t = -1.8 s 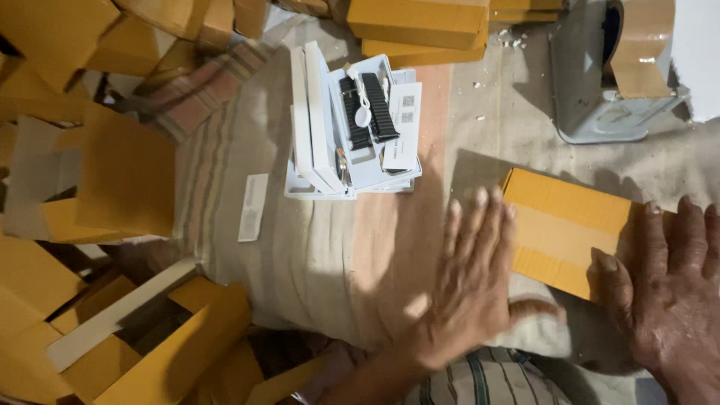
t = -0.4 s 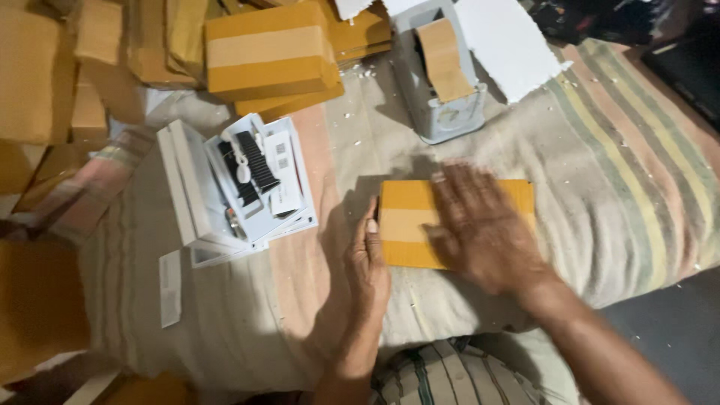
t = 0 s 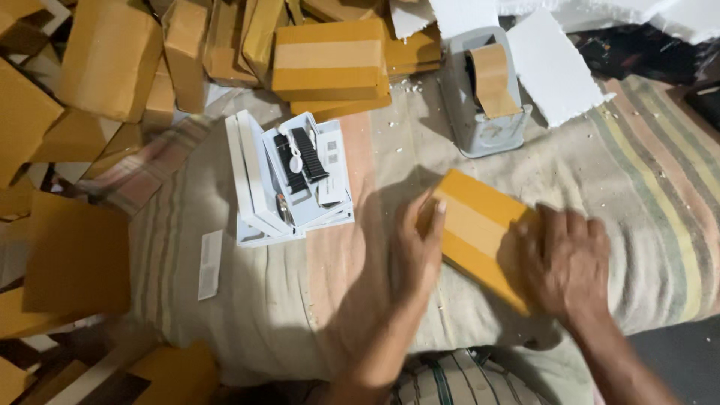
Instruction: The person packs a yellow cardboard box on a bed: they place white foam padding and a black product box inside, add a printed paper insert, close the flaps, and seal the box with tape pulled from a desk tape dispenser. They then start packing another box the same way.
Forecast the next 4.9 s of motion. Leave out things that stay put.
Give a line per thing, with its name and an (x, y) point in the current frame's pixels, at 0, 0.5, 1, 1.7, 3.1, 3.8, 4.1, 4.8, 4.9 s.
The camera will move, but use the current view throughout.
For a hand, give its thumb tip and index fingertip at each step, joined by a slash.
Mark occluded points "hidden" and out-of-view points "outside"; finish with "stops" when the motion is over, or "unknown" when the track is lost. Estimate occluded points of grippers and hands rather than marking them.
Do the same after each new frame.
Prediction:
left hand: (443, 207)/(433, 193) (439, 228)/(422, 190) (523, 324)/(473, 250) (522, 328)/(476, 254) (483, 318)/(430, 252) (479, 319)/(439, 246) (434, 197)/(425, 202) (492, 59)/(474, 85) (493, 65)/(479, 82)
right hand: (518, 238)/(530, 210) (475, 238)/(498, 186) (428, 192)/(446, 182) (440, 198)/(460, 153) (438, 293)/(457, 217) (512, 302)/(514, 226) (559, 121)/(572, 115) (509, 90)/(525, 99) (517, 87)/(530, 95)

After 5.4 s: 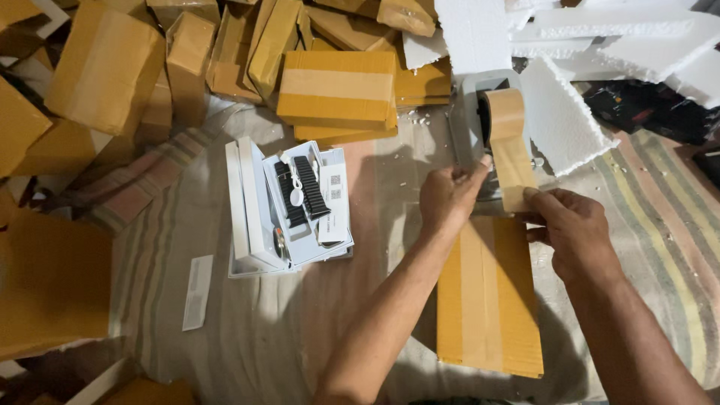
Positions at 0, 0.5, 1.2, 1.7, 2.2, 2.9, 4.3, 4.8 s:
taped yellow cardboard box: (487, 295) (487, 295) (487, 295) (487, 295) (487, 295) (487, 295) (508, 271) (506, 286)
strip of brown tape: (516, 182) (510, 195) (497, 231) (528, 225) (540, 235) (484, 214) (526, 236) (517, 290)
left hand: (488, 159)/(475, 184) (511, 177)/(494, 194) (476, 226)/(472, 215) (456, 217)/(465, 227) (506, 240)/(510, 243) (461, 219)/(449, 226) (501, 255)/(467, 209) (483, 291)/(450, 251)
right hand: (532, 193)/(522, 201) (524, 204)/(515, 214) (508, 241)/(512, 225) (528, 232)/(518, 185) (570, 244)/(551, 184) (495, 221)/(516, 181) (561, 241)/(568, 214) (577, 278)/(577, 256)

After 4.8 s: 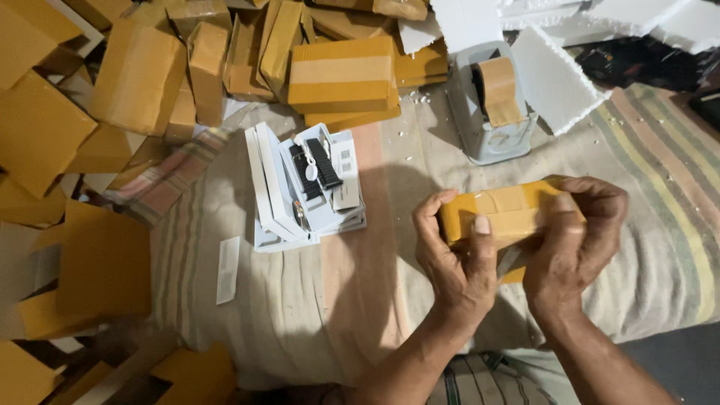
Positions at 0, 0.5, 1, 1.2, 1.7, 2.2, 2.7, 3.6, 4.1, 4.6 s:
taped yellow cardboard box: (506, 223) (507, 240) (517, 245) (511, 236) (504, 234) (508, 251) (542, 265) (520, 241) (499, 239) (497, 238)
strip of brown tape: (515, 222) (506, 239) (515, 247) (510, 237) (501, 231) (507, 256) hidden hidden hidden hidden
left hand: (482, 221)/(452, 195) (474, 233)/(458, 216) (517, 280)/(450, 215) (480, 257)/(457, 206) (457, 248)/(449, 200) (444, 248)/(451, 222) (458, 276)/(478, 252) (498, 296)/(484, 245) (403, 274)/(390, 228) (405, 284)/(395, 237)
right hand: (570, 204)/(569, 186) (544, 216)/(571, 202) (545, 265)/(581, 218) (582, 247)/(588, 203) (567, 240)/(582, 191) (548, 228)/(547, 215) (419, 278)/(468, 255) (654, 202)/(610, 202) (431, 246)/(460, 193) (503, 239)/(533, 192)

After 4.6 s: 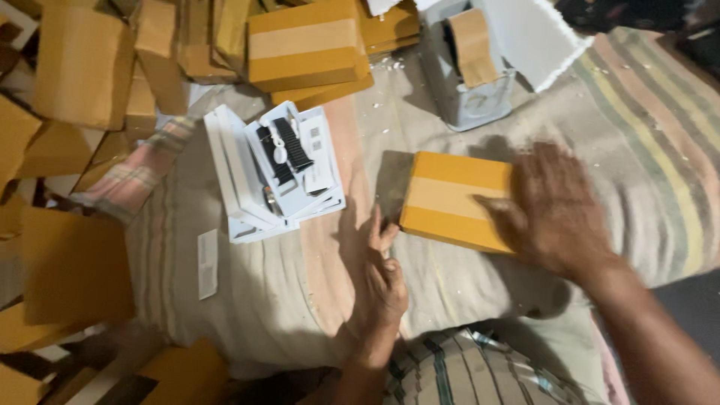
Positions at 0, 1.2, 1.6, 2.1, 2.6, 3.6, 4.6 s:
taped yellow cardboard box: (478, 205) (487, 208) (486, 227) (481, 230) (420, 93) outside (264, 11)
left hand: (385, 261)/(374, 213) (447, 187)/(416, 167) (428, 195)/(418, 199) (435, 221)/(423, 204) (403, 222)/(398, 221) (417, 222)/(406, 225) (412, 214)/(403, 214)
right hand: (485, 205)/(514, 152) (524, 216)/(571, 168) (557, 188)/(558, 169) (530, 219)/(548, 194) (484, 95)/(480, 88) (303, 52)/outside (587, 87)/(602, 45)

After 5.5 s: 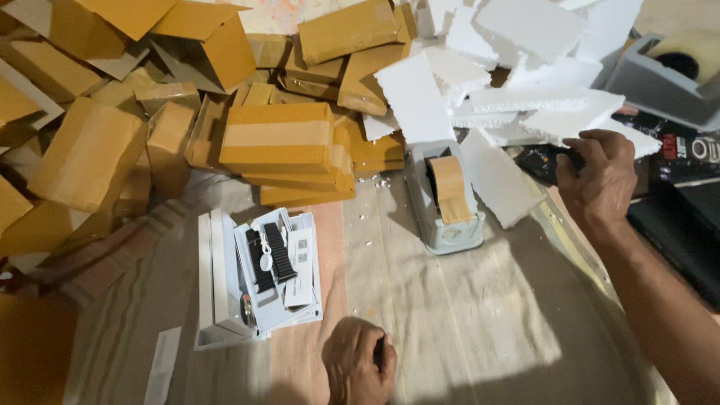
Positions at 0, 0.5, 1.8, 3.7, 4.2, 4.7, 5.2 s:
open yellow cardboard box: hidden hidden hidden outside (453, 351) (451, 337) (436, 326)
white foam sheet: (529, 27) (529, 27) (517, 50) hidden (572, 241) stops
left hand: (387, 340)/(379, 338) (384, 334)/(375, 334) (385, 329)/(375, 328) outside outside (415, 371)/(349, 308) (379, 321)/(352, 298)
right hand: (567, 162)/(570, 152) (536, 99)/(538, 82) (548, 84)/(557, 92) unknown

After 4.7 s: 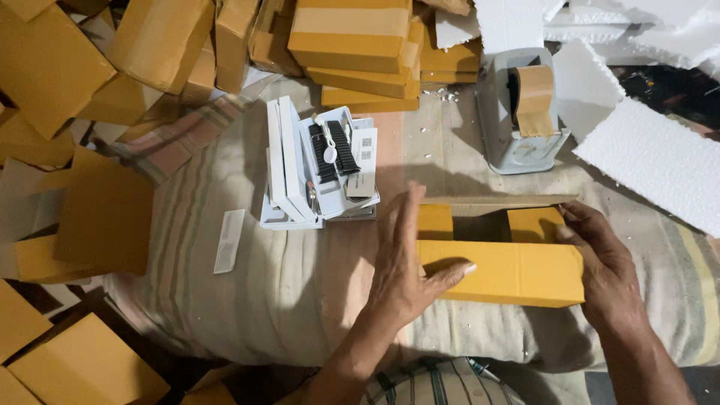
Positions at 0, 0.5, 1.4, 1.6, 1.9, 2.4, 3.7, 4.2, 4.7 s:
open yellow cardboard box: (497, 253) (481, 243) (481, 229) (486, 232) (492, 248) (492, 233) (524, 236) (523, 235) (511, 235)
white foam sheet: (655, 165) (655, 165) (655, 165) (655, 165) (655, 165) (655, 165) (655, 165) (675, 165) (616, 191)
left hand: (466, 268)/(412, 198) (432, 224)/(404, 202) (419, 221)/(402, 198) (446, 220)/(417, 188) (451, 234)/(418, 202) (473, 213)/(452, 177) (454, 257)/(436, 187) (473, 266)/(437, 186) (482, 275)/(435, 189)
right hand: (565, 232)/(562, 205) (542, 229)/(554, 210) (567, 293)/(553, 249) (569, 291)/(556, 245) (547, 263)/(565, 251) (526, 286)/(551, 266) (622, 255)/(610, 211) (713, 188)/outside unknown

